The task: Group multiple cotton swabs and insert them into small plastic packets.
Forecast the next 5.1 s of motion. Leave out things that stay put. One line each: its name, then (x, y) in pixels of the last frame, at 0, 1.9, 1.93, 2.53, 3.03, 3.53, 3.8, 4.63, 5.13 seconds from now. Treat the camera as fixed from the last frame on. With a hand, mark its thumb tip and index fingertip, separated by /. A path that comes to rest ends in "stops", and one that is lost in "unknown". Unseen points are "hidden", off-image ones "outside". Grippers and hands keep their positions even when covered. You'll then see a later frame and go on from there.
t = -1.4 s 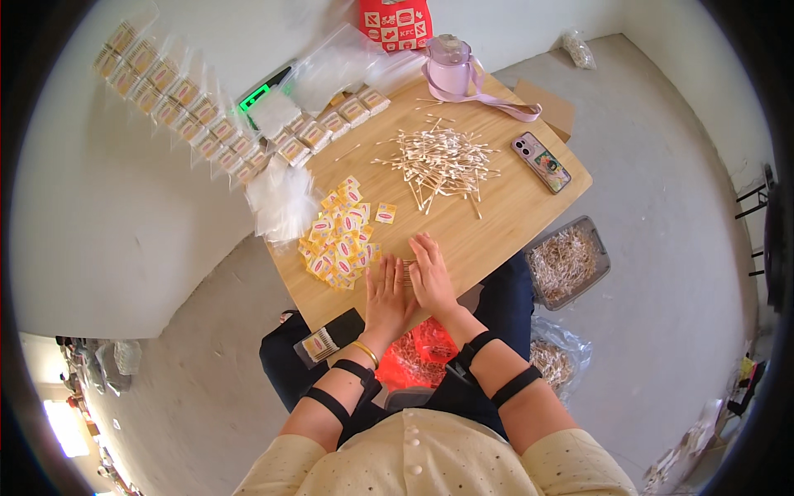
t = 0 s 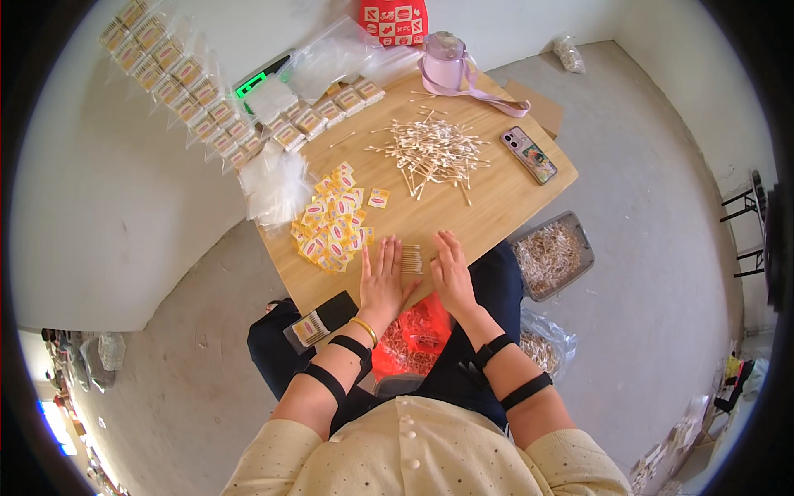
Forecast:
left hand: (419, 280)/(396, 241) (392, 290)/(364, 254) (392, 293)/(365, 257) (397, 292)/(376, 255) (399, 284)/(379, 249) (407, 282)/(380, 246) unknown
right hand: (435, 262)/(433, 238) (435, 277)/(434, 249) (430, 278)/(431, 246) (408, 277)/(417, 235) (409, 279)/(409, 244) (403, 279)/(417, 238) (395, 275)/(411, 236) (406, 253)/(406, 251) (397, 265)/(397, 259)

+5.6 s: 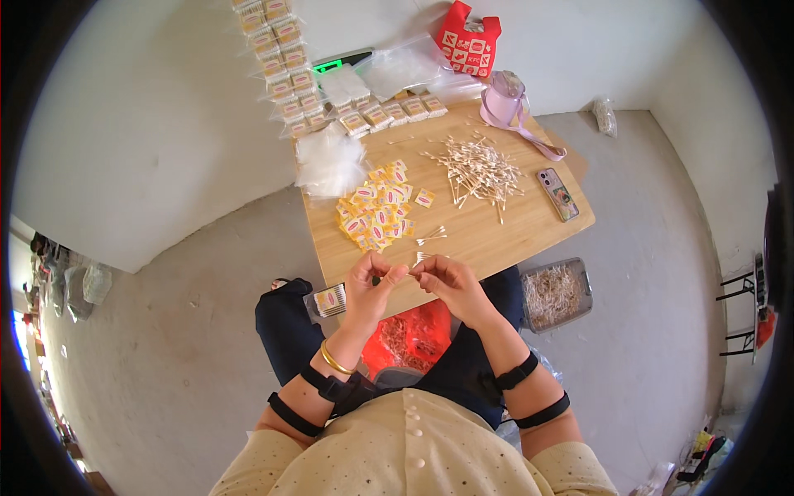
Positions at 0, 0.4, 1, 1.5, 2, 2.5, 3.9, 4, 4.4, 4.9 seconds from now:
single cotton swab: (408, 272) (401, 278) (370, 271) (350, 269) (355, 274) (373, 292) (389, 331) (389, 333) hidden hidden
left hand: (402, 266)/(392, 273) (397, 281)/(394, 277) (360, 264)/(347, 278) (337, 264)/(326, 277) (344, 284)/(335, 285) (364, 307)/(356, 309) (379, 340)/(374, 339) (382, 339)/(377, 338) (370, 338)/(360, 316) (375, 330)/(366, 320)
right hand: (419, 275)/(414, 277) (414, 278)/(409, 282) (379, 268)/(379, 274) (364, 271)/(368, 272) (374, 267)/(374, 270) (384, 278)/(390, 286) (395, 329)/(397, 329) (396, 332)/(397, 329) (405, 337)/(417, 330) (441, 280)/(442, 278)

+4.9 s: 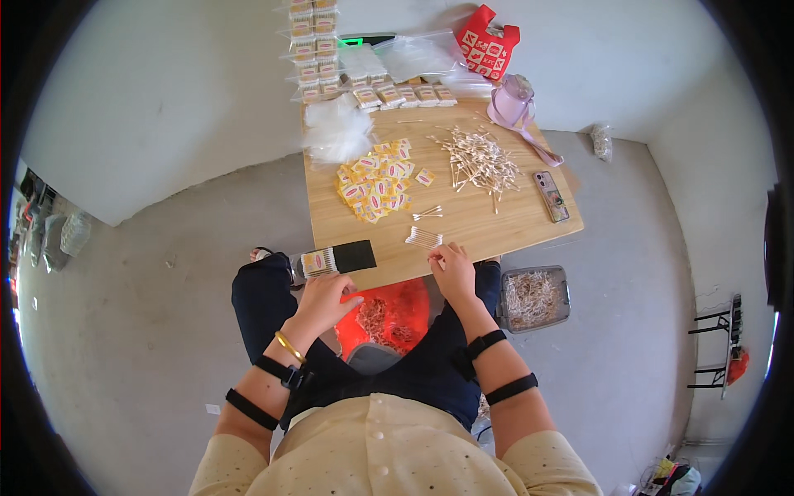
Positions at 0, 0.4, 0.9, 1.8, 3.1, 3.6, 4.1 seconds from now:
single cotton swab: hidden hidden hidden hidden hidden (495, 206) (462, 218)
right hand: (431, 261)/(432, 258) (425, 251)/(424, 242) (421, 252)/(422, 242) (424, 248)/(427, 238) (435, 223)/(435, 213) (489, 210)/(496, 209) (468, 227)/(472, 230)

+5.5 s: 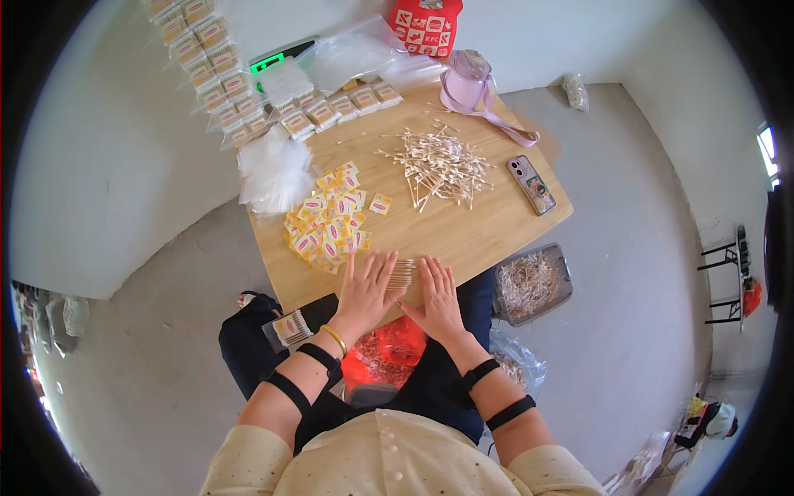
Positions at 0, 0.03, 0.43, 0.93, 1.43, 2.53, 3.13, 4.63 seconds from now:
single cotton swab: hidden hidden hidden hidden hidden (377, 314) (369, 348) hidden
left hand: (403, 291)/(394, 251) (402, 293)/(393, 253) (388, 299)/(366, 258) (395, 297)/(371, 257) (392, 298)/(380, 262) (369, 316)/(365, 311) (338, 347)/(333, 342) (359, 362)/(343, 348)

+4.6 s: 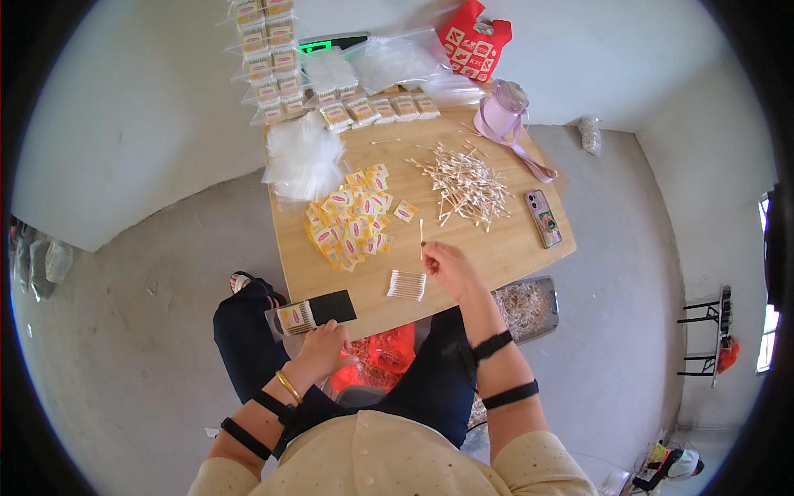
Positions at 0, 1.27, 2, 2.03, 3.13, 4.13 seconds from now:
single cotton swab: (422, 238) (378, 326) (383, 321) (383, 320) hidden hidden
left hand: (355, 361)/(342, 346) (368, 329)/(365, 323) (374, 328)/(373, 321) (374, 328)/(373, 318) (332, 343)/(328, 329) unknown
right hand: (424, 245)/(421, 251) (391, 322)/(385, 327) (397, 321)/(392, 329) (398, 317)/(392, 325) (416, 280)/(408, 265) (424, 295)/(435, 264)

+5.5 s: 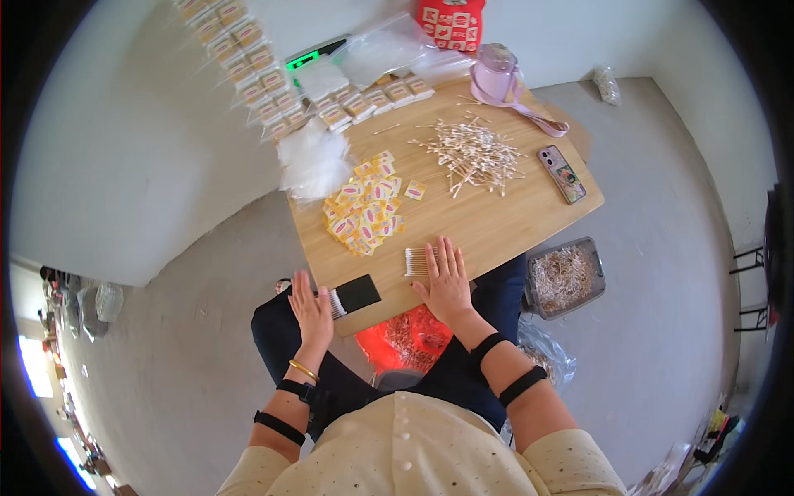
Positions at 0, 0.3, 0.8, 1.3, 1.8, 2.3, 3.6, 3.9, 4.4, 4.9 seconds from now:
row of cotton swabs: (421, 262) (375, 285) (359, 295) (350, 299) (342, 304) hidden hidden hidden hidden hidden
few loose cotton swabs: hidden hidden hidden hidden hidden hidden (441, 224) (434, 263) (437, 264) (427, 257)
left hand: (330, 290)/(307, 270) (302, 294)/(316, 298) (310, 289)/(327, 303) (303, 291)/(321, 308) (310, 292)/(319, 308) (290, 295)/(296, 299) (432, 300)/(435, 264) (433, 298)/(430, 257) stops
right hand: (412, 284)/(428, 245) (377, 305)/(384, 263) (364, 313)/(362, 274) unknown

